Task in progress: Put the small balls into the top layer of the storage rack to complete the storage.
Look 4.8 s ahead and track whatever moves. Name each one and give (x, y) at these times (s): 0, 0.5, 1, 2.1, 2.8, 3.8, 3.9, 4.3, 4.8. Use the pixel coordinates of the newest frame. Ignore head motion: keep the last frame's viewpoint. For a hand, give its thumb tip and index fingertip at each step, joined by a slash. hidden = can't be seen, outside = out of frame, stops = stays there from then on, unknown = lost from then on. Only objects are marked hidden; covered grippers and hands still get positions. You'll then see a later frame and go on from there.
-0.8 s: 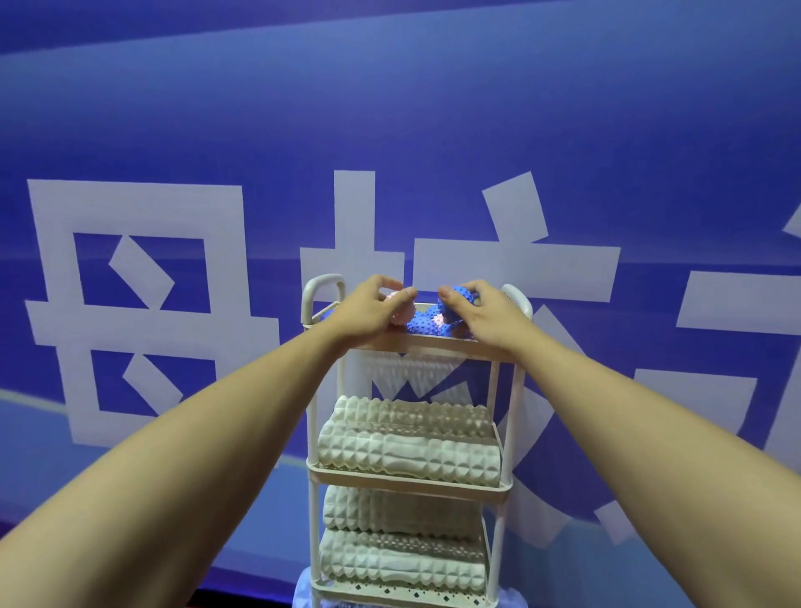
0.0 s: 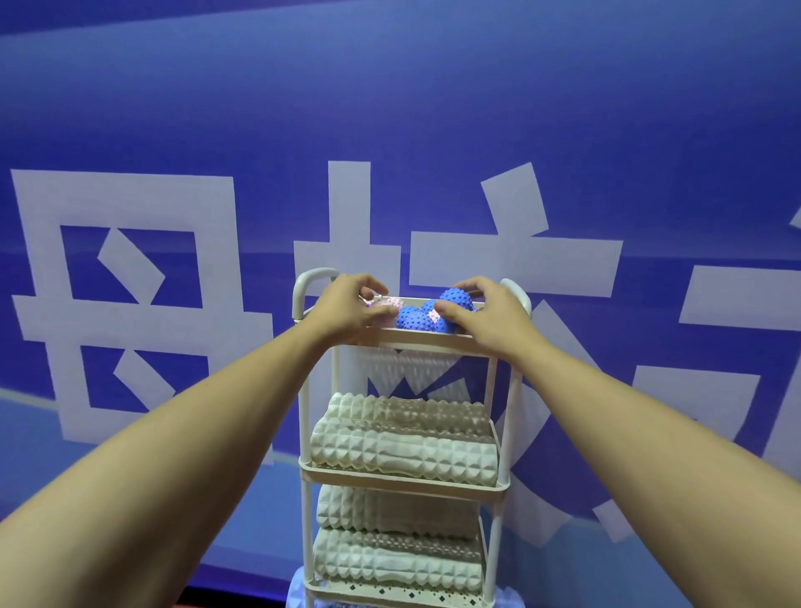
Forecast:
blue spiky massage ball: (456, 303) (464, 302) hidden (488, 331) stops
left hand: (398, 306)/(386, 292) (390, 312)/(387, 304) (402, 333)/(398, 314) (410, 578)/(401, 552) outside outside outside outside (413, 570)/outside
right hand: (437, 303)/(453, 291) (453, 287)/(467, 285) (472, 320)/(485, 303) (453, 591)/(459, 562) outside outside outside outside outside/(409, 537)

